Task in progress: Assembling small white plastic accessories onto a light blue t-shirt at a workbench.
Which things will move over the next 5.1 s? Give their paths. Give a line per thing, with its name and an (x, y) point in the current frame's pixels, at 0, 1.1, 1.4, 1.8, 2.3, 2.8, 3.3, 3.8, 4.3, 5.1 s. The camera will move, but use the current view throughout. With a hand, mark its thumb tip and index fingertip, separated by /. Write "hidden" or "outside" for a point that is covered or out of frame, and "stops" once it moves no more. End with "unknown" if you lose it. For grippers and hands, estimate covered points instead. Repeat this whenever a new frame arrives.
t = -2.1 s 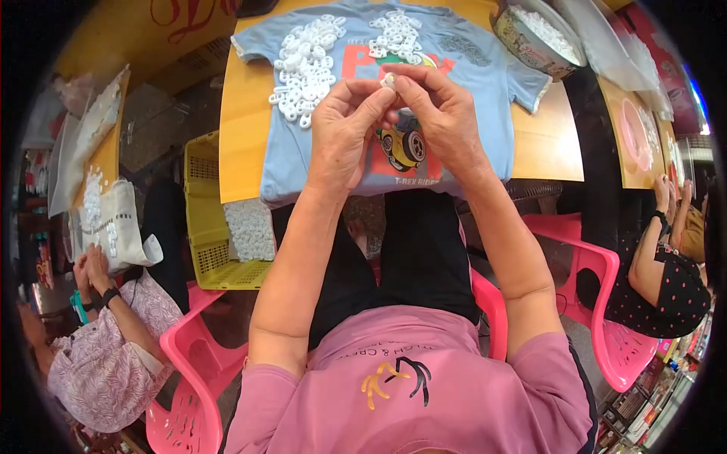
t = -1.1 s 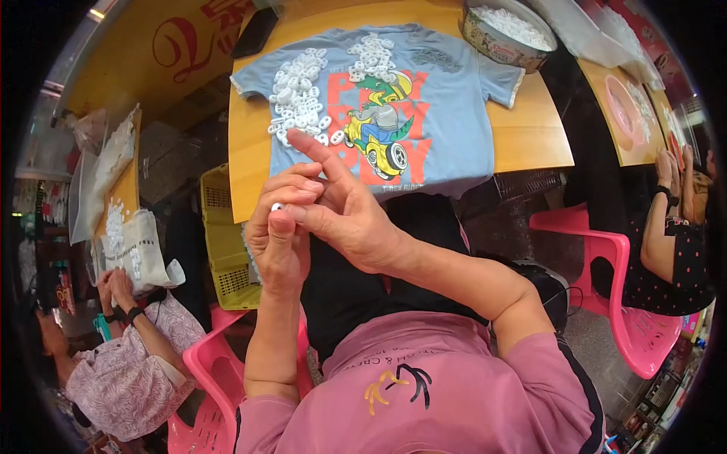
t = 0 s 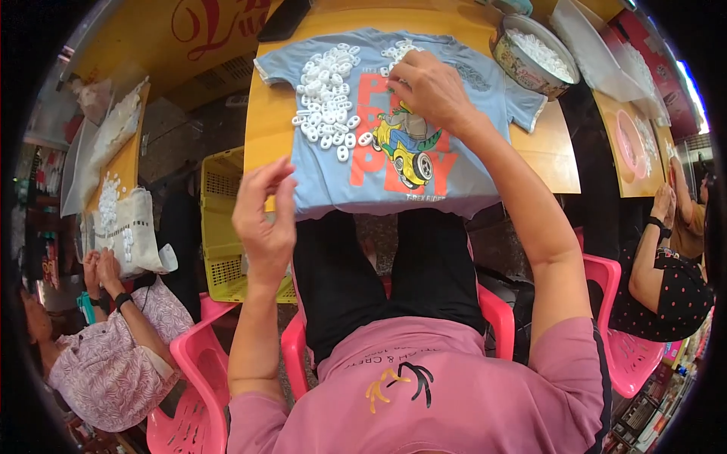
small white plastic cord lock insert: hidden (426, 128) (416, 123) (403, 117) (400, 123) (401, 124) (402, 124) (390, 115) (391, 114) (399, 117)
left hand: (287, 181)/(285, 162) (419, 121)/(423, 107) (421, 125)/(427, 108) (401, 125)/(404, 115) (397, 130)/(400, 121) (399, 129)/(402, 121) (400, 131)/(402, 122) (389, 117)/(390, 114) (392, 117)/(392, 113) (398, 121)/(399, 119)
right hand: (397, 83)/(396, 76) (434, 110)/(424, 121) (431, 110)/(426, 110) (456, 75)/(453, 60) (476, 141)/(467, 116) (487, 125)/(486, 117) (478, 112)/(479, 106) (483, 109)/(485, 104) (436, 103)/(427, 95) (409, 112)/(404, 113)

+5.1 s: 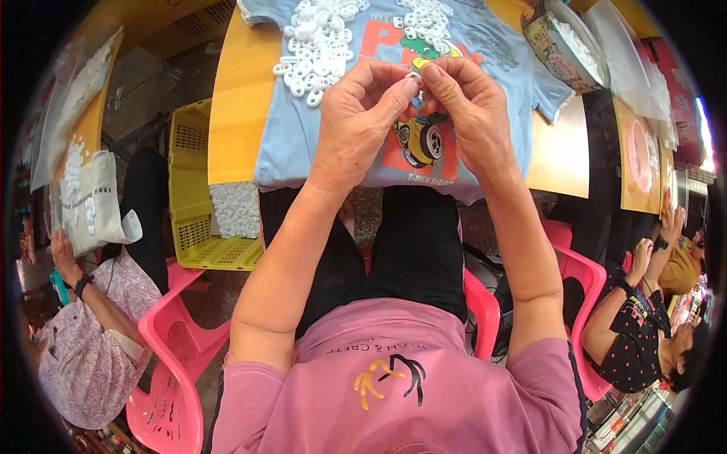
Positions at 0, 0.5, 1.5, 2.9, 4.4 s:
small white plastic cord lock insert: (413, 77) (407, 76) (414, 91) (405, 79) (399, 70)
left hand: (414, 83)/(413, 79) (408, 83)/(408, 83) (412, 94)/(411, 95) (406, 84)/(403, 82) (399, 73)/(398, 75)
right hand: (428, 74)/(420, 73) (416, 75)/(414, 77) (438, 101)/(440, 94) (439, 31)/(436, 21) (438, 73)/(426, 66)

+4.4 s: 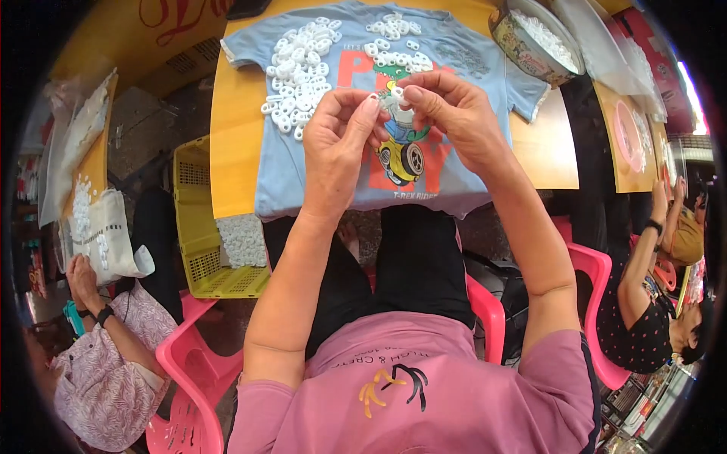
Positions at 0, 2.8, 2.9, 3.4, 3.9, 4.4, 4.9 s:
white oval cord lock shell: (399, 94) (341, 209) (326, 215) hidden hidden hidden hidden
left hand: (374, 100)/(374, 102) (331, 204)/(353, 185) (303, 207)/(323, 190) (257, 229)/(264, 227) (356, 223)/(360, 218) unknown
right hand: (410, 95)/(400, 89) (389, 185)/(379, 120) (395, 175)/(385, 120) (505, 100)/(501, 90) (505, 112)/(506, 110) (493, 131)/(485, 119) (494, 152)/(481, 131)

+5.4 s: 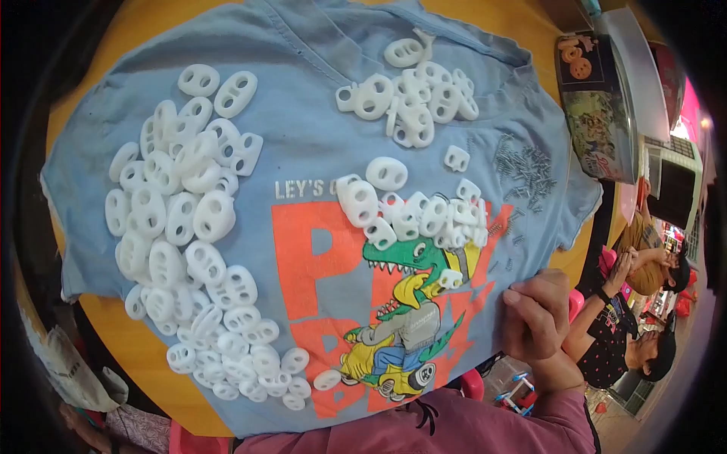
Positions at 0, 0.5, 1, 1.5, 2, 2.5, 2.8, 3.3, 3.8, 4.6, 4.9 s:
right hand: (514, 298)/(511, 294) (514, 277)/(517, 275) (511, 269)/(511, 268) (505, 260)/(504, 256) (509, 251)/(510, 244) (512, 249)/(513, 239) (513, 258)/(511, 246) (524, 292)/(525, 282) (545, 262)/(543, 252) (561, 246)/(561, 228) (569, 254)/(571, 233)

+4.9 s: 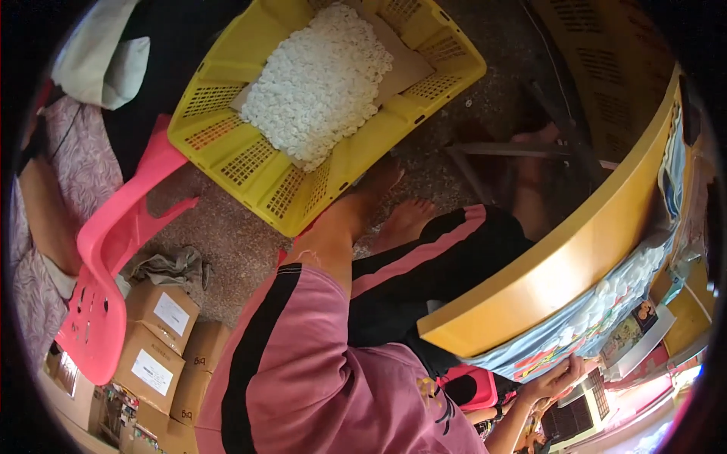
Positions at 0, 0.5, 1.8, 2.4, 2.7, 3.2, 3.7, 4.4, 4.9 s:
left hand: (397, 174)/(392, 167) (447, 117)/(449, 108) (429, 136)/(429, 127) (405, 161)/(393, 167) (326, 86)/(310, 74) (363, 120)/(367, 95) (529, 212)/(535, 162) (522, 392)/(545, 395) (551, 377)/(565, 378)
right hand: (567, 363)/(575, 355) (563, 366)/(568, 358) (559, 364)/(563, 358) (571, 344)/(575, 340) (570, 344)/(574, 341) (570, 345)/(573, 343) (567, 345)/(571, 343) (593, 305)/(595, 301) (583, 354)/(589, 336)

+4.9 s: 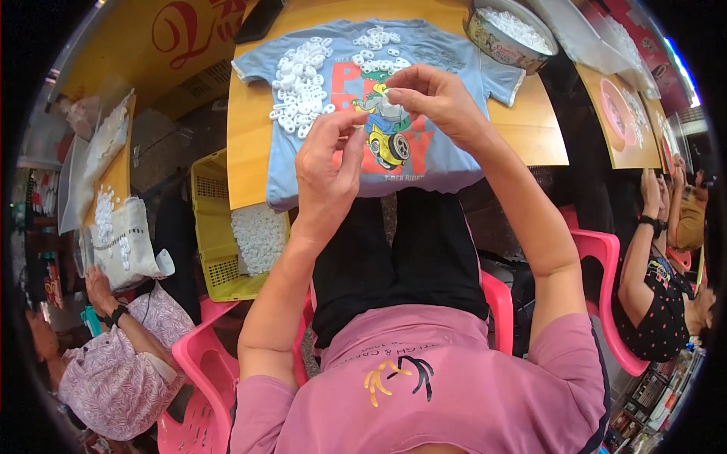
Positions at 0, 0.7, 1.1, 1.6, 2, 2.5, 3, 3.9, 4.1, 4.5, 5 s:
small white plastic cord lock insert: (387, 93) (410, 115) (417, 117) (414, 138) (410, 123) (405, 124) (400, 118) stops
left hand: (363, 134)/(364, 118) (401, 125)/(396, 116) (409, 124)/(408, 116) (412, 144)/(410, 136) (406, 125)/(406, 124) (400, 125)/(401, 123) (395, 120)/(398, 117) stops
right hand: (393, 95)/(390, 90) (429, 116)/(412, 111) (428, 126)/(419, 125) (426, 141)/(417, 145) (461, 111)/(463, 108) (436, 87)/(436, 83) (436, 85)/(432, 77) (417, 110)/(410, 108) (413, 112)/(410, 111) (406, 114)/(408, 116) (415, 110)/(419, 103)

